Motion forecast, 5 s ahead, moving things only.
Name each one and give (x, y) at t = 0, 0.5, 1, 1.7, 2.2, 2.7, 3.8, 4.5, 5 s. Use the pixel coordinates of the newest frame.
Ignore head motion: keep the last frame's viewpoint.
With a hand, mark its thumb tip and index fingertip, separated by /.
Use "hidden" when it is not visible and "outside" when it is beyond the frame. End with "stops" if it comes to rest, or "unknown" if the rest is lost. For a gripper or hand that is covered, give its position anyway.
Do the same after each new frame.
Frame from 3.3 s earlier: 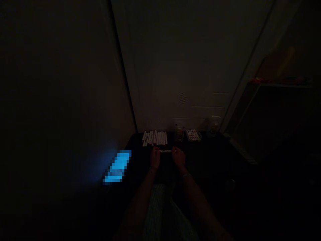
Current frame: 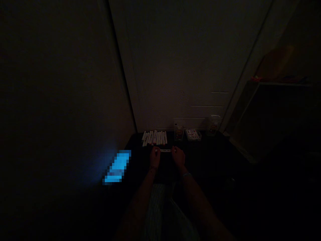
white marker pen: (166, 151) (163, 149) (165, 147) (165, 148) (165, 148) (166, 149) (166, 149) (159, 149) (163, 156)
right hand: (174, 147)/(173, 150) (176, 147)/(174, 148) (175, 147)/(174, 146) (176, 146)/(174, 147) (175, 146)/(174, 149) (177, 146)/(175, 150) (176, 146)/(175, 151) (166, 154)/(165, 151) (170, 148)/(167, 149)

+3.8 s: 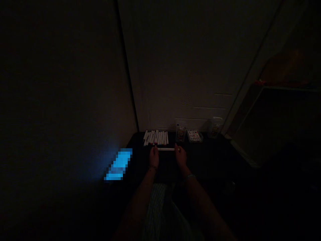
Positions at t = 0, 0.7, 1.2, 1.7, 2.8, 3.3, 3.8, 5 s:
white marker pen: (167, 149) (160, 149) (164, 156) (171, 155) (172, 152) (172, 150) (173, 150) (168, 154)
left hand: (157, 147)/(159, 151) (159, 147)/(157, 143) (164, 149)/(165, 146) (171, 154)/(171, 153) (172, 155)/(173, 153) (172, 154)/(173, 154) (173, 158)/(173, 156) (165, 156)/(168, 150)
right hand: (177, 146)/(175, 151) (167, 154)/(165, 152) (171, 148)/(168, 150) (173, 147)/(169, 148) (174, 146)/(170, 146) (174, 147)/(171, 145) (173, 148)/(171, 147) (167, 156)/(165, 150)

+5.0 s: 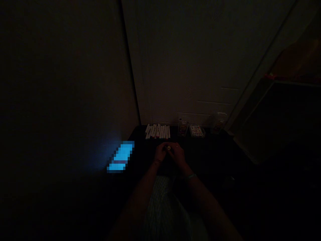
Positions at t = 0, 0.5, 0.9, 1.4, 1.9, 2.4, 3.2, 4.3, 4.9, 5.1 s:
white marker pen: (169, 148) (168, 149) (169, 146) (169, 144) (171, 142) (174, 147) (172, 147) (175, 147) (173, 147) (168, 140)
left hand: (167, 149)/(169, 144) (167, 148)/(168, 146) (168, 149)/(170, 144) (168, 148)/(170, 144) (170, 146)/(169, 142) (173, 149)/(175, 145) (173, 149)/(175, 144) (174, 150)/(176, 146) (173, 149)/(174, 145) (165, 144)/(164, 141)
right hand: (169, 150)/(167, 144) (168, 150)/(167, 146) (169, 148)/(169, 139) (170, 148)/(170, 140) (177, 146)/(175, 139) (173, 147)/(170, 142) (173, 147)/(171, 142) (174, 147)/(173, 145) (173, 147)/(173, 142) (176, 143)/(178, 137)

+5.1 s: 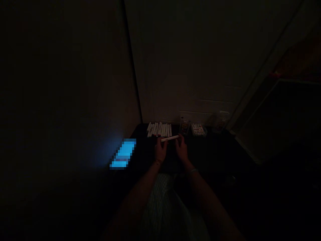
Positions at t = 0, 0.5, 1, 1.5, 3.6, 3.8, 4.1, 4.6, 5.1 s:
white marker pen: (170, 138) (166, 139) (169, 140) (179, 134) hidden hidden hidden hidden hidden
left hand: (167, 142)/(165, 139) (159, 139)/(159, 139) (162, 139)/(162, 143) (163, 140)/(165, 143) stops
right hand: (177, 141)/(179, 135) (179, 140)/(177, 137) (182, 139)/(179, 143) (192, 130)/(188, 131) (193, 119)/(193, 116) (193, 128)/(196, 125) (173, 138)/(173, 134) (170, 136)/(171, 134) (176, 136)/(175, 133)

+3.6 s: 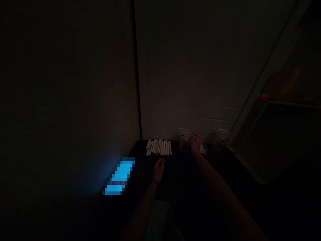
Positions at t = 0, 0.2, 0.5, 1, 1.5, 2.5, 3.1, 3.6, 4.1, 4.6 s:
white marker pen: (171, 148) (171, 148) (171, 148) (172, 148) (174, 150) (174, 163) stops
right hand: (193, 137)/(194, 134) (194, 146)/(197, 143) (173, 157)/(174, 152) (171, 154)/(171, 152) (177, 154)/(175, 151) (187, 161)/(182, 161) (184, 162)/(182, 160) stops

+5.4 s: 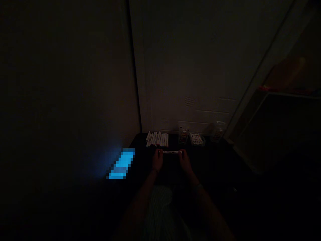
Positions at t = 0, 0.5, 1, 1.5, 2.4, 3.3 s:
left hand: (162, 151)/(163, 152) (162, 151)/(163, 152) (163, 151)/(164, 152) (163, 151)/(164, 152) (169, 154)/(169, 157) (163, 150)/(163, 147)
right hand: (180, 153)/(179, 151) (181, 153)/(179, 151) (180, 153)/(180, 153) (181, 153)/(179, 153) (185, 151)/(184, 148) (173, 158)/(169, 155)

